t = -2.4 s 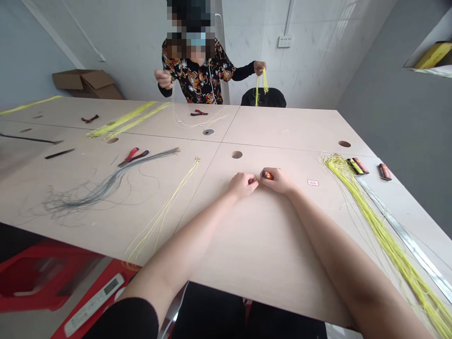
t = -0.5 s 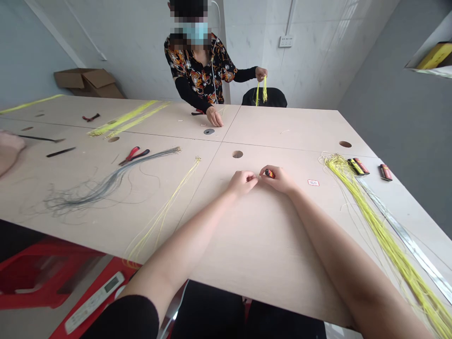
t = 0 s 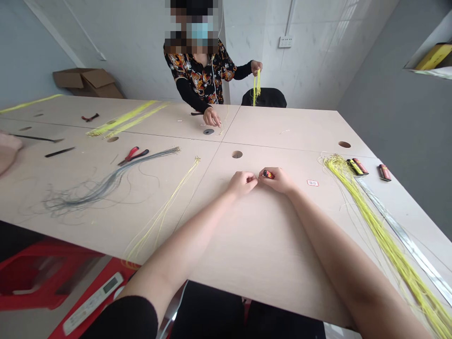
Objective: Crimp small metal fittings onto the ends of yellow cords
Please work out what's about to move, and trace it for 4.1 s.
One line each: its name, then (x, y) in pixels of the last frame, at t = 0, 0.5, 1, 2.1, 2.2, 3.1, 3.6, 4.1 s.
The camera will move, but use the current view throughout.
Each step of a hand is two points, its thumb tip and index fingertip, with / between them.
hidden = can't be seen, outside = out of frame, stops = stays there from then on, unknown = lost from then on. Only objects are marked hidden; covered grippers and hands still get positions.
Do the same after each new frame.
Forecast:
black and orange lighter: (268, 174) (269, 174) (269, 174) (271, 171) (273, 170) (262, 179) (257, 182) (260, 180)
left hand: (256, 180)/(254, 186) (256, 182)/(255, 187) (256, 182)/(255, 187) (257, 180)/(254, 186) (256, 178)/(254, 184) (253, 171)/(252, 178) stops
right hand: (263, 179)/(261, 181) (264, 180)/(262, 182) (264, 180)/(263, 182) (265, 176)/(265, 178) (265, 173)/(265, 176) (258, 172)/(263, 181) (252, 173)/(259, 183) (255, 170)/(260, 182)

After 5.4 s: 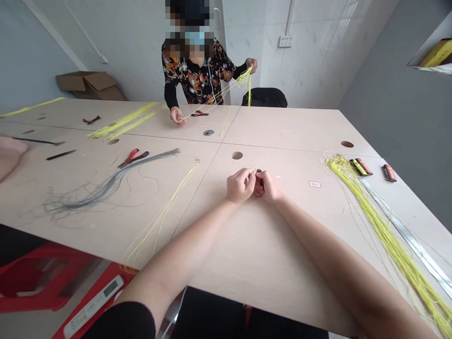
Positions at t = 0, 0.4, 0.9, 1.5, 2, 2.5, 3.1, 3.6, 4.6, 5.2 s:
black and orange lighter: (260, 180) (260, 179) (259, 179) (260, 179) (260, 180) (260, 179) (260, 178) (259, 176) (265, 170) (272, 171)
right hand: (255, 175)/(261, 182) (255, 174)/(261, 183) (255, 174)/(261, 182) (255, 174)/(260, 181) (254, 174)/(261, 182) (254, 175)/(261, 183) (255, 174)/(261, 182) (255, 174)/(261, 182) (255, 171)/(261, 179) (255, 170)/(255, 173)

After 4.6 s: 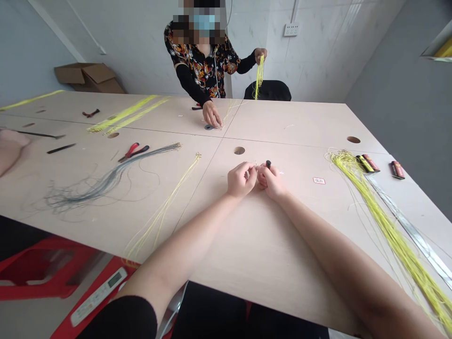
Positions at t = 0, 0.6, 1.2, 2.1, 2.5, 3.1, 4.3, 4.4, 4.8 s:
right hand: (257, 166)/(264, 175) (258, 165)/(258, 169) (257, 165)/(257, 170) (257, 167)/(257, 169) (257, 166)/(256, 170) (257, 167)/(257, 170) stops

